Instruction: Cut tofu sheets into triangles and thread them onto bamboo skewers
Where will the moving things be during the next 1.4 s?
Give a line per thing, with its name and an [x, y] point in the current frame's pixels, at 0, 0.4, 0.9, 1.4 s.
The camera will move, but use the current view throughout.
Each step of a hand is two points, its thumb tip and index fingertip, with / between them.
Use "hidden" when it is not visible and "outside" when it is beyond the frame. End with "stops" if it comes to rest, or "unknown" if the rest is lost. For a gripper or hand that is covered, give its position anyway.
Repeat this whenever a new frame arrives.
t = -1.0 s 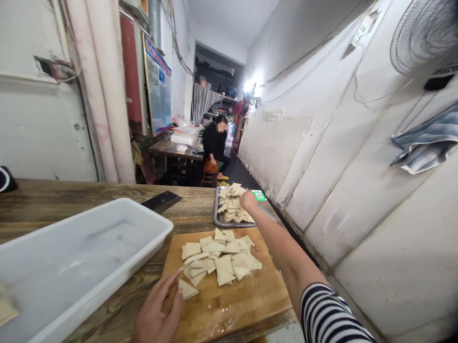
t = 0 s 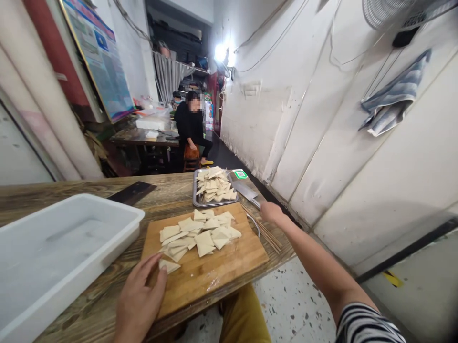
thin bamboo skewer: hidden hidden [264, 217] [231, 263]
left hand: [164, 267]/[163, 256] [171, 264]/[167, 251] [171, 267]/[170, 260] [177, 263]/[162, 268]
right hand: [257, 210]/[259, 207] [264, 226]/[266, 222] [272, 220]/[273, 220] [241, 262]/[241, 263]

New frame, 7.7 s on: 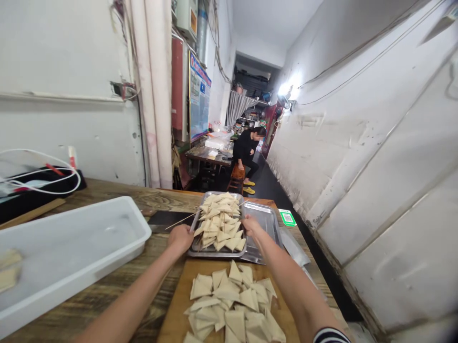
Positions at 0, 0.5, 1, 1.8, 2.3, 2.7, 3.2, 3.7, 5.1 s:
metal tray piled with tofu skewers: [219, 225] [203, 229] stops
pale tofu triangle: hidden hidden outside outside [190, 342] [182, 336] [179, 341] outside outside
left hand: [193, 232]/[193, 235] [175, 237]/[176, 241] [157, 255]/[165, 250] outside/[192, 334] outside/[192, 327] outside/[183, 322] [176, 336]/[178, 329] [177, 334]/[182, 329] outside/[202, 340]

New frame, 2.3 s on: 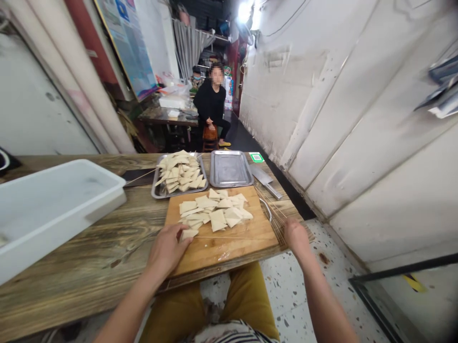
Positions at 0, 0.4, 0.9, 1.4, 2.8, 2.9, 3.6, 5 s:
thin bamboo skewer: [286, 222] [260, 238] [213, 267] [208, 259] [206, 257] [206, 257] [208, 255] [218, 244]
pale tofu triangle: [189, 233] [181, 229] [179, 233] [179, 234] [191, 232] [192, 233] [197, 235] [218, 247]
left hand: [189, 235]/[188, 228] [181, 230]/[179, 225] [176, 230]/[177, 228] [176, 230]/[179, 228] [188, 229]/[193, 223] [189, 229]/[194, 225] [192, 232]/[197, 228] [186, 207]/[181, 214]

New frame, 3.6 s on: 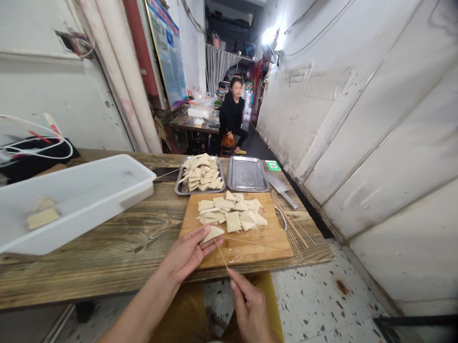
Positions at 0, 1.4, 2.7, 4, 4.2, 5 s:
thin bamboo skewer: [222, 254] [233, 246] [224, 248] [226, 247] [226, 247] [228, 250]
pale tofu triangle: [213, 232] [233, 249] [227, 255] [228, 256] [228, 257] [230, 260]
pale tofu triangle: hidden [203, 207] [211, 217] [217, 218] [217, 219] [220, 226]
left hand: [210, 229]/[215, 226] [204, 205]/[199, 211] [206, 218]/[207, 213] [212, 223]/[212, 218] [212, 222]/[213, 217] [217, 225]/[217, 223]
right hand: [233, 286]/[224, 271] [240, 264]/[232, 263] [235, 272]/[226, 270] [236, 273]/[226, 268] [236, 273]/[226, 268] [240, 279]/[228, 280]

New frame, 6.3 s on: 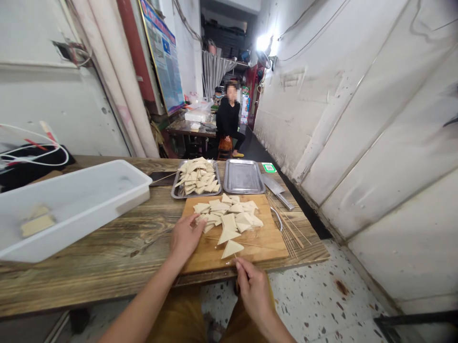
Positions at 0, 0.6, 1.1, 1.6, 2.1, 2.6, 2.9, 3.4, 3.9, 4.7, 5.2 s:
thin bamboo skewer: [230, 243] [225, 248] [222, 250] [220, 249] [220, 248] [219, 247] [219, 247] [219, 244] [225, 231] [249, 169] [251, 170]
pale tofu triangle: [231, 249] [227, 254] [224, 258] [223, 257] [223, 257] [222, 256] [222, 256] [222, 254] [227, 240] [249, 169] [251, 171]
pale tofu triangle: [228, 235] [222, 241] [218, 244] [217, 244] [217, 243] [216, 242] [216, 243] [217, 240] [222, 228] [249, 166] [250, 168]
pale tofu triangle: [200, 220] [205, 217] [206, 222] [206, 223] [209, 225] [208, 225] [210, 226] [213, 227] [216, 217] [247, 163] [250, 165]
left hand: [206, 219]/[202, 216] [208, 219]/[205, 217] [204, 222]/[205, 220] [204, 223]/[206, 221] [207, 226]/[209, 223] [206, 222]/[208, 219] [207, 224]/[209, 222] [210, 225]/[212, 223] [198, 221]/[202, 217] unknown
right hand: [238, 265]/[230, 262] [235, 272]/[226, 267] [233, 275]/[223, 270] [232, 272]/[222, 271] [231, 272]/[221, 273] [231, 271]/[222, 277] [231, 272]/[223, 281] [231, 269]/[221, 275] [242, 264]/[234, 263] [250, 173]/[252, 171] [253, 172]/[256, 170]

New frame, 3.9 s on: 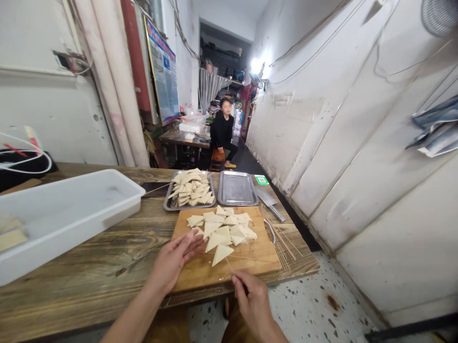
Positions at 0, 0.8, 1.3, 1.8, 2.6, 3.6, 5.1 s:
thin bamboo skewer: [236, 257] [236, 257] [236, 257] [236, 257] [250, 256] [244, 260] [212, 265]
thin bamboo skewer: [220, 244] [243, 181] stops
pale tofu triangle: [222, 253] [243, 181] stops
pale tofu triangle: [217, 241] [242, 178] stops
pale tofu triangle: [212, 230] [241, 175] stops
pale tofu triangle: hidden hidden hidden [223, 237] [222, 235] [199, 235] [189, 236]
right hand: [237, 279]/[229, 278] [243, 185]/[246, 183] [247, 185]/[249, 183] [286, 240]/[287, 240] [254, 265]/[256, 267] [248, 276]/[238, 267] [231, 295]/[218, 292]

